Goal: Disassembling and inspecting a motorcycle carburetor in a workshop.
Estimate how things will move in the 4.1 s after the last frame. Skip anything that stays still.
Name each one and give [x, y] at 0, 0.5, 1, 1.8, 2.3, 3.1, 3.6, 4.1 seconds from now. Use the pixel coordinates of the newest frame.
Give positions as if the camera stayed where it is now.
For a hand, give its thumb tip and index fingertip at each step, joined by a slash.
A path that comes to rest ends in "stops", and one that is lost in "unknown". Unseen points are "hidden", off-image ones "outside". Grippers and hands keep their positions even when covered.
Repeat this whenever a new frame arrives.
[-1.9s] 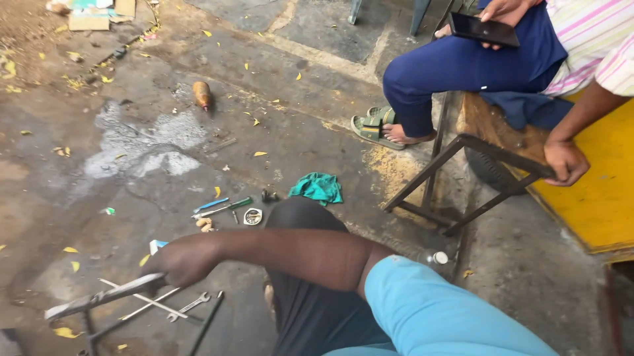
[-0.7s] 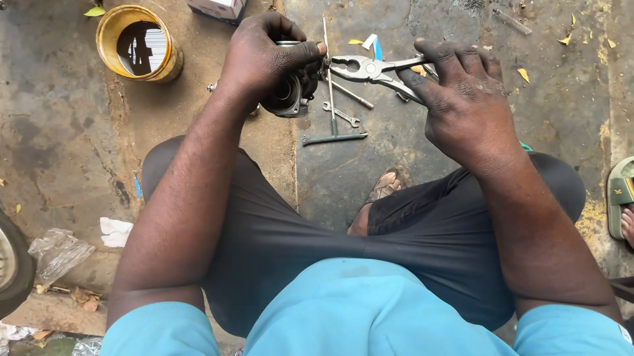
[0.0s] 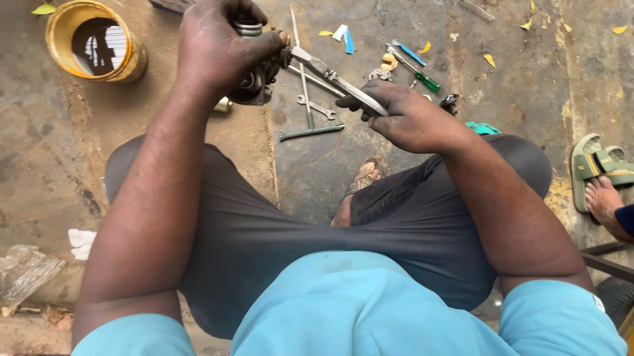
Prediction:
steel pliers: [335, 79] [341, 54] [337, 56] [331, 79] [342, 65] [330, 81] [348, 49] [335, 77]
metal carburetor body: [258, 67] [259, 68] [257, 71] [254, 53] [250, 48] [255, 54] [256, 59] [270, 99]
left hand: [281, 36]/[255, 23] [281, 39]/[253, 29] [278, 39]/[259, 35] [276, 42]/[251, 18] [276, 26]/[248, 4] [284, 40]/[260, 15] [268, 23]/[258, 15] [289, 61]/[304, 57]
right hand: [372, 122]/[348, 105] [406, 77]/[366, 64] [406, 77]/[367, 59] [374, 122]/[341, 105] [385, 106]/[359, 80] [375, 116]/[345, 97] [388, 96]/[360, 66] [395, 68]/[348, 65]

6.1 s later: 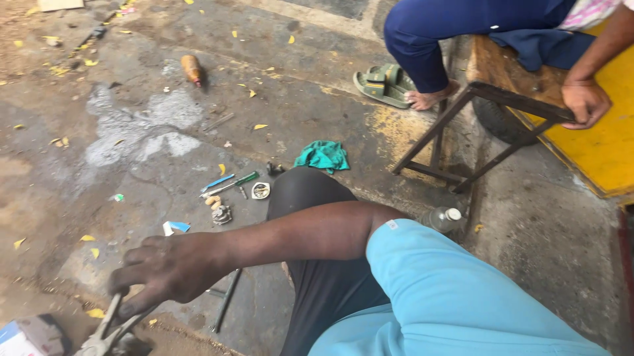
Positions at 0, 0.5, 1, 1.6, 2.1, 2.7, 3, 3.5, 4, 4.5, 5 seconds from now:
steel pliers: [105, 334] [86, 317] [83, 313] [77, 306] [116, 278] [114, 266] [119, 264] [119, 251] [120, 261] [120, 255] [108, 259]
metal carburetor body: hidden hidden outside [55, 349] [65, 328] [56, 336] [53, 341] [52, 321] [76, 318] [86, 301] [75, 314]
right hand: [155, 292]/[118, 326] [161, 285]/[121, 296] [172, 282]/[127, 285] [168, 270]/[131, 276] [152, 250]/[131, 260] [156, 245]/[138, 252] [165, 238]/[137, 251] [163, 236]/[134, 242] [162, 239]/[133, 248] [168, 242]/[126, 255] [152, 248]/[109, 263]

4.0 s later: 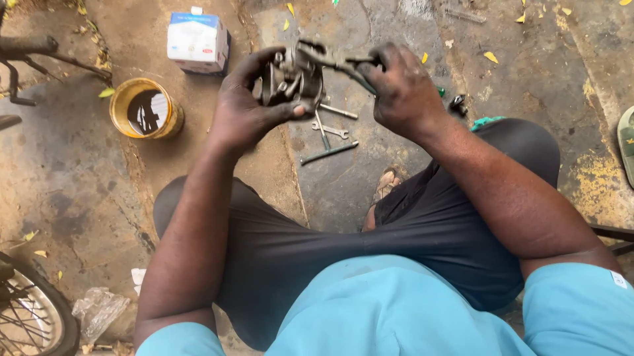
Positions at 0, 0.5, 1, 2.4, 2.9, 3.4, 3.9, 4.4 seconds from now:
steel pliers: [342, 66] [345, 62] [348, 58] [333, 57] [336, 74] [343, 66] [340, 66] [309, 57]
metal carburetor body: [293, 79] [300, 72] [294, 75] [281, 78] [267, 98] [281, 73] [278, 74] [249, 86]
left hand: [305, 116]/[284, 51] [326, 98]/[281, 54] [292, 93]/[275, 53] [249, 58]/[270, 43] [232, 55]/[269, 58] [288, 86]/[256, 40] [298, 89]/[250, 41] [295, 117]/[287, 78]
right hand: [381, 83]/[362, 67] [379, 90]/[350, 66] [376, 84]/[350, 62] [368, 91]/[342, 61] [385, 80]/[347, 72] [367, 100]/[342, 84] [361, 98]/[346, 92] [320, 108]/[315, 77]

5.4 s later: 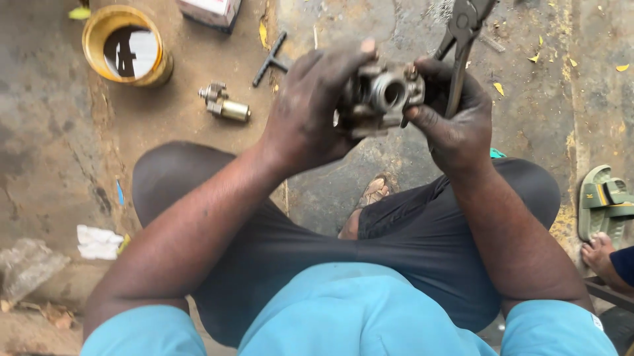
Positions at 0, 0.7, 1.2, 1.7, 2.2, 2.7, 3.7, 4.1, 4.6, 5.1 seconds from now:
steel pliers: [463, 35] [467, 48] [456, 54] [475, 59] [454, 59] [474, 61] [404, 105] [424, 84] [411, 83] [428, 69]
metal carburetor body: [379, 97] [384, 111] [382, 110] [384, 108] [383, 111] [377, 105] [338, 106] [340, 103] [338, 98] [351, 97]
left hand: [387, 125]/[363, 51] [387, 147]/[372, 98] [384, 144]/[368, 94] [389, 147]/[369, 93] [386, 147]/[371, 95] [386, 141]/[362, 83] [331, 63]/[352, 82] [328, 62]/[350, 80] [324, 54]/[348, 72] [335, 57]/[356, 73]
right hand: [412, 111]/[421, 71] [421, 133]/[424, 84] [422, 128]/[418, 88] [436, 138]/[437, 89] [437, 123]/[418, 89] [446, 102]/[441, 83] [383, 125]/[399, 80] [390, 118]/[415, 60] [387, 125]/[419, 50] [392, 106]/[419, 53]

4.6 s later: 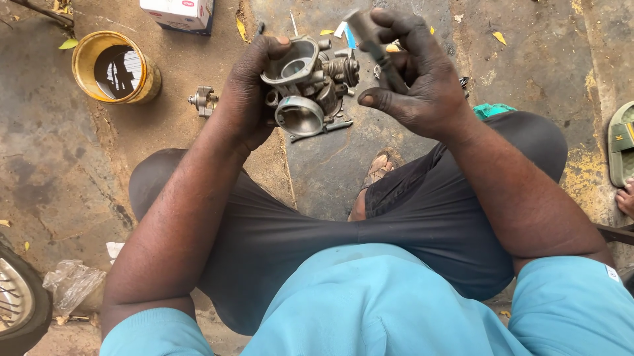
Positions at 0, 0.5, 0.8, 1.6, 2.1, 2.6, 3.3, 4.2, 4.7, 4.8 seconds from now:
steel pliers: [378, 54] [377, 43] [367, 49] [400, 48] [382, 66] [382, 72] [389, 80] [355, 140] [348, 153] [348, 153]
metal carburetor body: [307, 85] [321, 81] [330, 81] [341, 75] [341, 82] [343, 84] [333, 82] [272, 79] [277, 58] [274, 52]
left hand: [280, 42]/[314, 56] [292, 42]/[323, 55] [293, 46]/[323, 56] [305, 44]/[329, 62] [308, 47]/[333, 67] [311, 53]/[330, 66] [304, 48]/[320, 61] [236, 37]/[257, 45] [249, 40]/[262, 31] [250, 33]/[261, 25]
right hand: [363, 103]/[380, 17] [364, 83]/[379, 21] [369, 79]/[373, 23] [409, 56]/[405, 34] [382, 51]/[375, 57] [377, 62]/[368, 58] [385, 40]/[374, 38] [348, 155]/[331, 141] [385, 83]/[383, 79] [413, 75]/[415, 75]

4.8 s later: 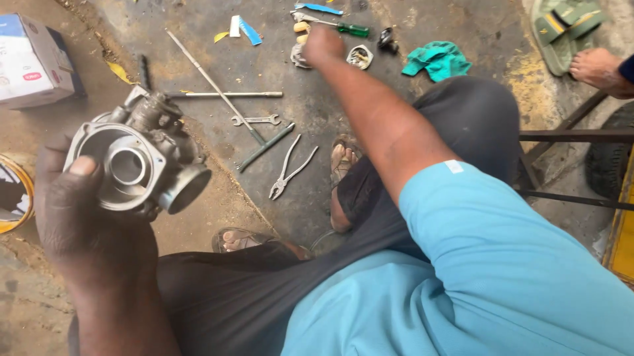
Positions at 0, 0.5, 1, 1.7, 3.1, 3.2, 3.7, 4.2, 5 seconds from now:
metal carburetor body: [139, 156] [155, 140] [156, 152] [83, 189] [206, 123] [208, 120] [226, 119] [230, 117] [237, 111]
idle screw with spring: hidden hidden hidden hidden hidden hidden [92, 82] [103, 121] [162, 111]
left hand: [85, 163]/[99, 126] [103, 146]/[115, 116] [103, 161]/[121, 129] [73, 217]/[51, 115] [159, 115]/[210, 51] [173, 119]/[213, 52] [195, 120]/[226, 62] [213, 121]/[222, 61] [235, 115]/[223, 64]
right hand: [312, 43]/[314, 42] [348, 44]/[350, 39] [305, 37]/[308, 37] [98, 33]/[98, 9] [227, 59]/[253, 25] [233, 61]/[259, 27] [248, 79]/[279, 44] [260, 96]/[280, 59] [284, 69]/[301, 82]

